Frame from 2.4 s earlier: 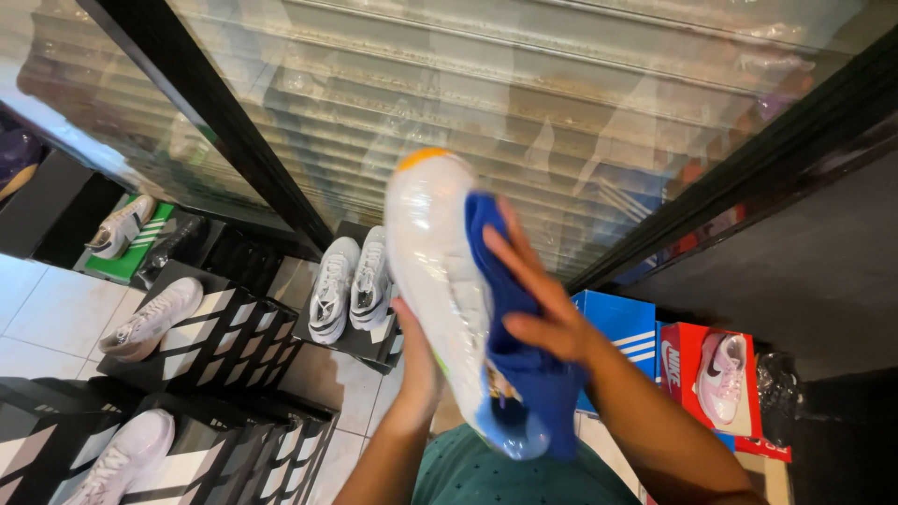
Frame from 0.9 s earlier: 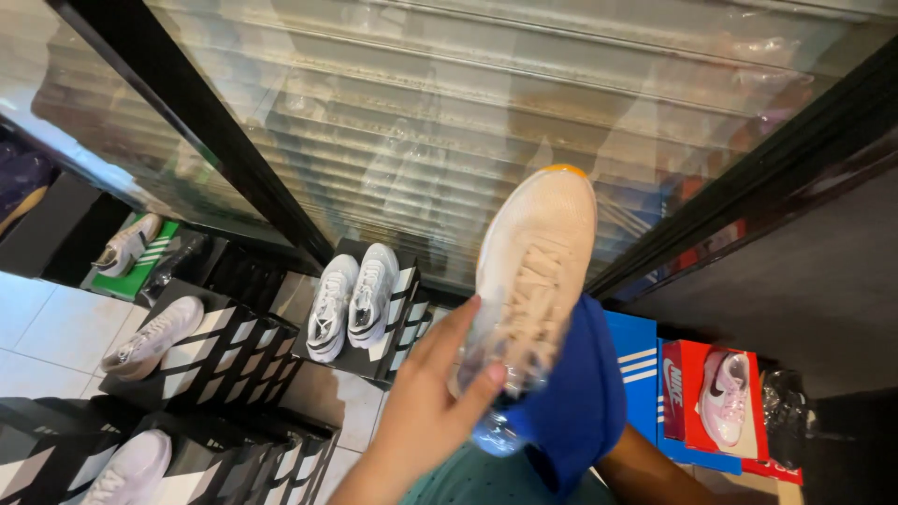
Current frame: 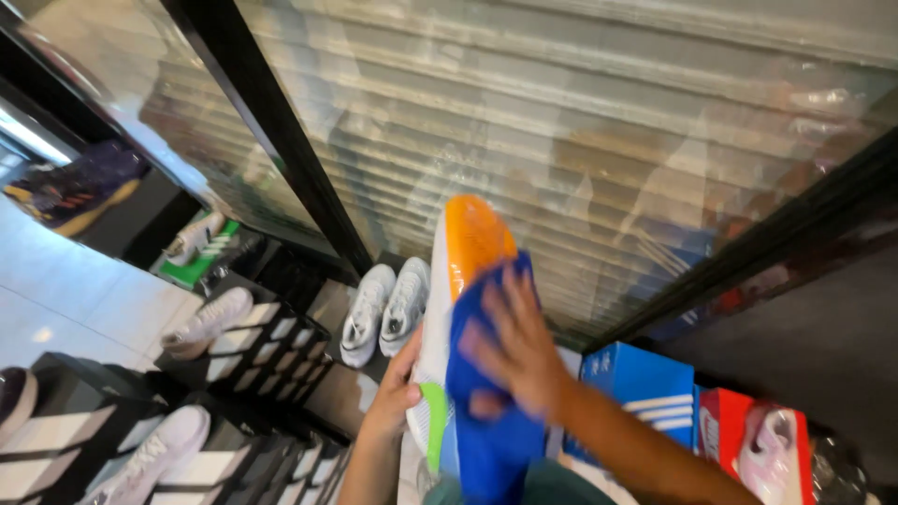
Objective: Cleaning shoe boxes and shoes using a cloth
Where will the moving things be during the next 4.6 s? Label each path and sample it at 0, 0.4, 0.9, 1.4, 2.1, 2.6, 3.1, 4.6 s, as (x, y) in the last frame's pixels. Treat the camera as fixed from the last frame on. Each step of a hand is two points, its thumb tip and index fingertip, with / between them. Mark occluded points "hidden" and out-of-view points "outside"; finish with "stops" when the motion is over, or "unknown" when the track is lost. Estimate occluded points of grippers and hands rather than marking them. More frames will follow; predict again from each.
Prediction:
white sneaker with orange sole: (456, 330) (464, 348) (475, 356) (465, 309) (514, 316) (515, 408) (528, 387) (527, 409)
blue cloth: (491, 379) (497, 337) (522, 330) (498, 360) (532, 393) (522, 461) (536, 473) (515, 463)
lavender Nike shoe box: hidden (547, 409) (547, 409) (547, 409) (547, 409) (547, 409) (547, 409) (528, 394)
left hand: (417, 393)/(437, 325) (430, 401)/(460, 332) (449, 401)/(473, 333) (425, 365)/(446, 308) (503, 361)/(490, 312) (519, 427)/(505, 401) (541, 412)/(530, 387) (486, 402)/(475, 396)
right hand: (483, 326)/(496, 274) (511, 288)/(503, 216) (533, 265)/(521, 206) (508, 311)/(536, 251) (533, 322)/(544, 295) (528, 424)/(536, 435) (535, 467)/(537, 464) (520, 449)/(534, 450)

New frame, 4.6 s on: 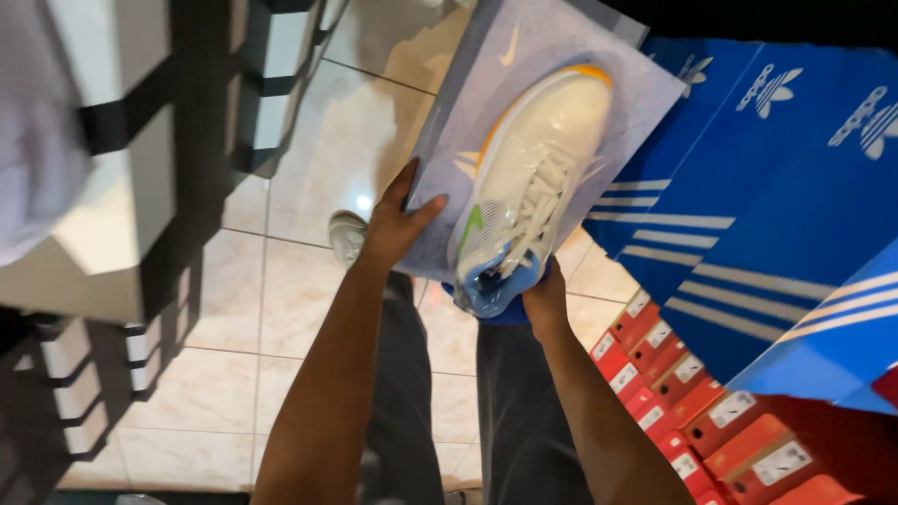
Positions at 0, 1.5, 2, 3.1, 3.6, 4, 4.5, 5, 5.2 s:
white sneaker with orange sole: (530, 189) (357, 257) (330, 288) (307, 316) (363, 258) (540, 137) (555, 135) stops
blue cloth: (502, 309) (448, 288) (440, 216) (353, 199) (309, 215) (309, 215) (309, 215) (349, 219) (347, 278)
lavender Nike shoe box: (533, 147) (342, 241) (347, 257) stops
left hand: (444, 196)/(415, 162) (288, 284)/(274, 257) (325, 335)/(295, 298) (316, 370)/(280, 337) (362, 326)/(322, 286) (531, 192)/(511, 128) (494, 180)/(482, 138) (306, 311)/(280, 327) (309, 318)/(284, 327)
right hand: (508, 262)/(528, 247) (403, 306)/(408, 279) (403, 250)/(397, 227) (340, 293)/(312, 279) (411, 241)/(416, 171) (551, 183)/(584, 130) (575, 146)/(599, 122) (332, 271)/(297, 258) (329, 327)/(296, 317)

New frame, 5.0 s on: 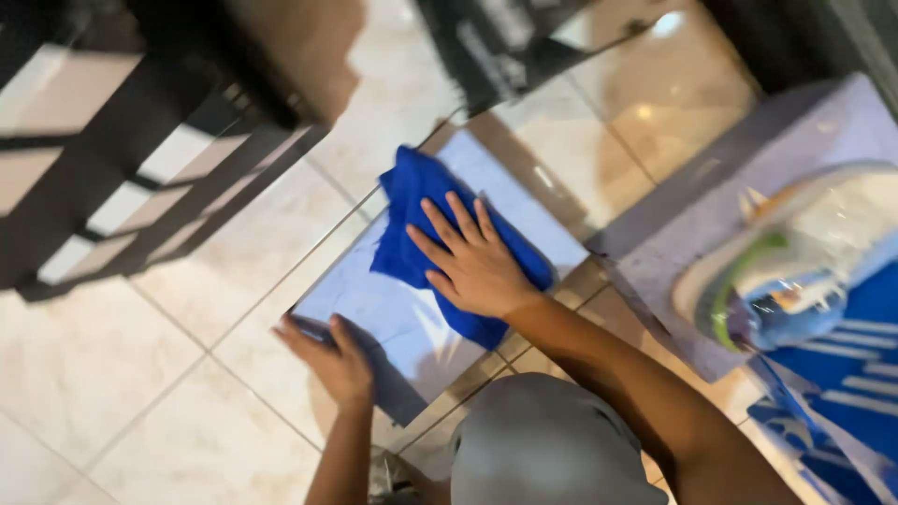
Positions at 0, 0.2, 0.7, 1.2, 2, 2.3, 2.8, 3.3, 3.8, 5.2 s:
blue cloth: (452, 245) (397, 313) (408, 270) (493, 171) (418, 319) (483, 222) (460, 201) (481, 205) (493, 229) (514, 344)
lavender Nike shoe box: (438, 274) (438, 274) (438, 274) (438, 274) (438, 274) (438, 274) (382, 322) (387, 308) (380, 305) (389, 301)
left hand: (335, 318)/(283, 319) (325, 332)/(286, 323) (323, 336)/(289, 330) (318, 333)/(294, 325) (312, 334)/(294, 318) (311, 336)/(292, 319) (267, 365)/(245, 352) (266, 358)/(242, 347) (278, 343)/(246, 346) (275, 336)/(254, 326)
right hand: (427, 278)/(406, 231) (363, 352)/(330, 311) (322, 282)/(333, 265) (383, 201)/(419, 184) (384, 355)/(367, 327) (417, 281)/(403, 239) (400, 259)/(378, 213) (432, 273)/(403, 231) (437, 256)/(452, 185) (554, 347)/(542, 311)

